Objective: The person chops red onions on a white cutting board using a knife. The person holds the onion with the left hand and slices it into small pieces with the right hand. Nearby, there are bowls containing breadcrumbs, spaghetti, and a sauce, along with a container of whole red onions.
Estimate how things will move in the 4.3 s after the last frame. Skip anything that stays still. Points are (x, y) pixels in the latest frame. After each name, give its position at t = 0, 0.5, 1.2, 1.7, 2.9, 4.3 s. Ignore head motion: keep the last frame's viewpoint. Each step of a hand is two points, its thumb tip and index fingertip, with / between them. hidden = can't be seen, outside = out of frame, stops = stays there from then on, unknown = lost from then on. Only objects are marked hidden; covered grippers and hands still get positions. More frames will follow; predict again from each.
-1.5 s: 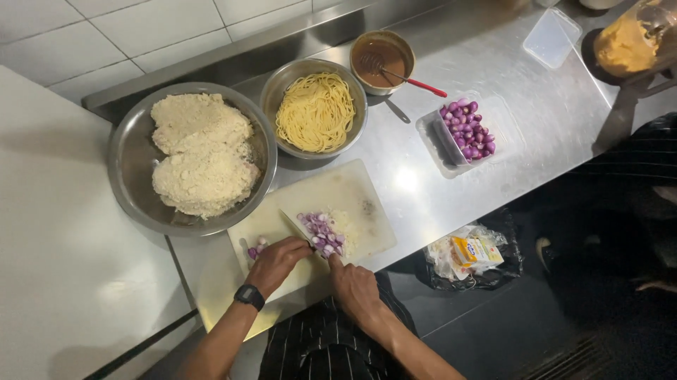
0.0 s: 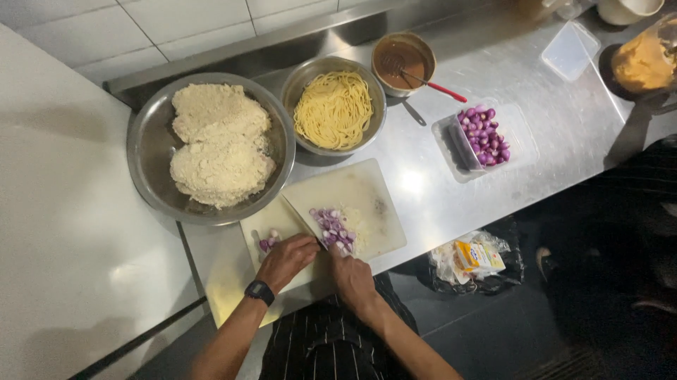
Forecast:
kitchen knife: (305, 223) (306, 224) (307, 227) (317, 221) (322, 231) (311, 230)
small red onion: (272, 242) (272, 242) (272, 242) hidden hidden (321, 248)
left hand: (315, 261)/(321, 255) (316, 257)/(319, 251) (317, 258)/(318, 255) (267, 218)/(271, 208) (307, 220)/(307, 212) (316, 253)/(320, 241)

